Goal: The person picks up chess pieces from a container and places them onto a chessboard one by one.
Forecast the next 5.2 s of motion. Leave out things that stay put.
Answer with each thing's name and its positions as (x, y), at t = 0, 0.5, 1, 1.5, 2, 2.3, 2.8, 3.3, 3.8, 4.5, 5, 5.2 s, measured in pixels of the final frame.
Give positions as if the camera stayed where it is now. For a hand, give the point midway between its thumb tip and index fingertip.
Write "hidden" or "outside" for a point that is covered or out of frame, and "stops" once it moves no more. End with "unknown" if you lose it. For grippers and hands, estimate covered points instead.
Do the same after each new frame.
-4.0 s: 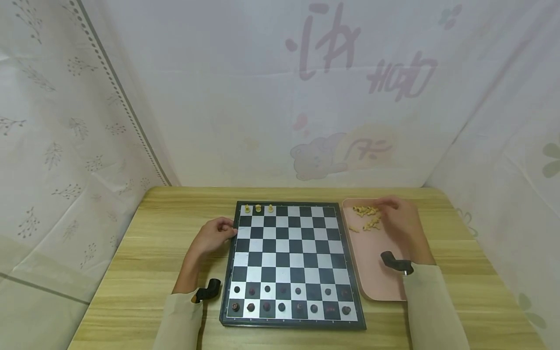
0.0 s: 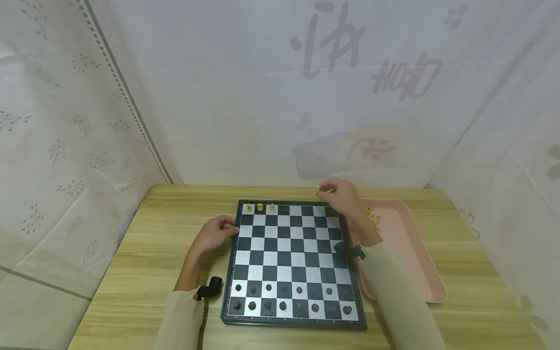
gold chess piece: (318, 188) (297, 194) (284, 205) stops
right hand: (328, 191) (307, 198) (293, 208) (294, 210) (307, 208) (326, 205) (359, 204) (363, 218) (370, 216) (369, 231) (374, 222) (374, 218)

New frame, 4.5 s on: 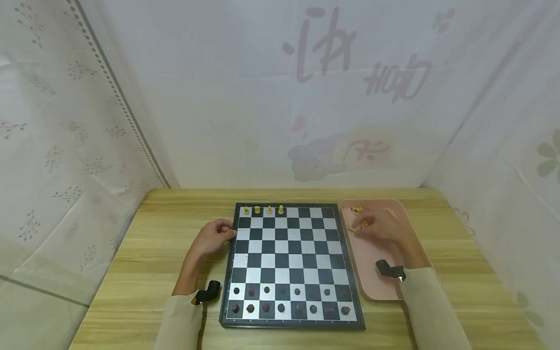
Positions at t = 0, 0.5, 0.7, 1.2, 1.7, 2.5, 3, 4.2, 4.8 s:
gold chess piece: (353, 229) (352, 226) (355, 224) (361, 220) (360, 221) (355, 213) (345, 207) (297, 205) (293, 208)
right hand: (366, 231) (370, 222) (370, 218) (368, 220) (370, 222) (366, 214) (354, 209) (307, 209) (302, 212)

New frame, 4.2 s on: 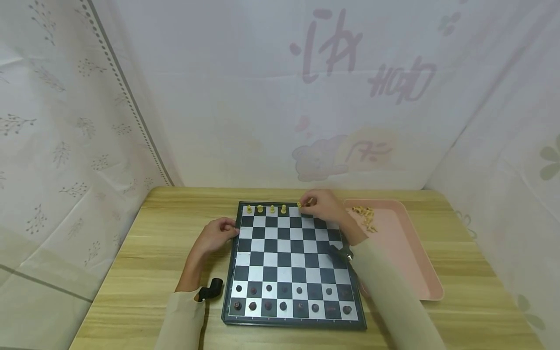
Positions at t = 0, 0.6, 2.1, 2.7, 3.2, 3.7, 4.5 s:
gold chess piece: hidden hidden (367, 222) (367, 222) (367, 220) (362, 220) (358, 207)
right hand: (309, 208) (305, 212) (379, 207) (381, 219) (381, 220) (378, 217) (370, 208)

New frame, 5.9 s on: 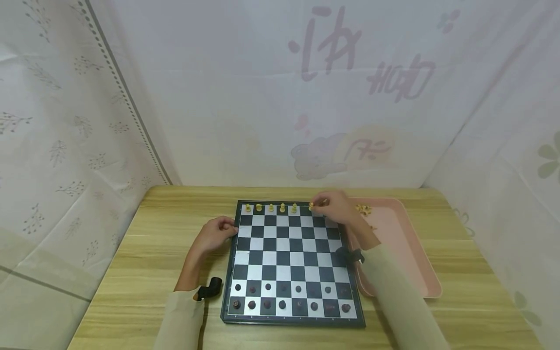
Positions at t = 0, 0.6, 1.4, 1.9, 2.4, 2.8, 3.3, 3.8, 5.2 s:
right hand: (321, 207) (317, 211) (326, 208) (354, 201) (382, 201) (383, 203) (380, 205) (384, 204) (366, 210)

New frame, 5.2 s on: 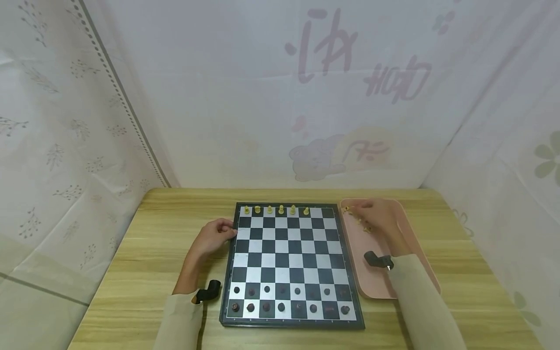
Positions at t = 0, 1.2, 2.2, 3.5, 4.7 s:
gold chess piece: (347, 209) (349, 211) (349, 205) (320, 207) (319, 211)
right hand: (365, 211) (361, 214) (360, 208) (330, 211) (365, 200)

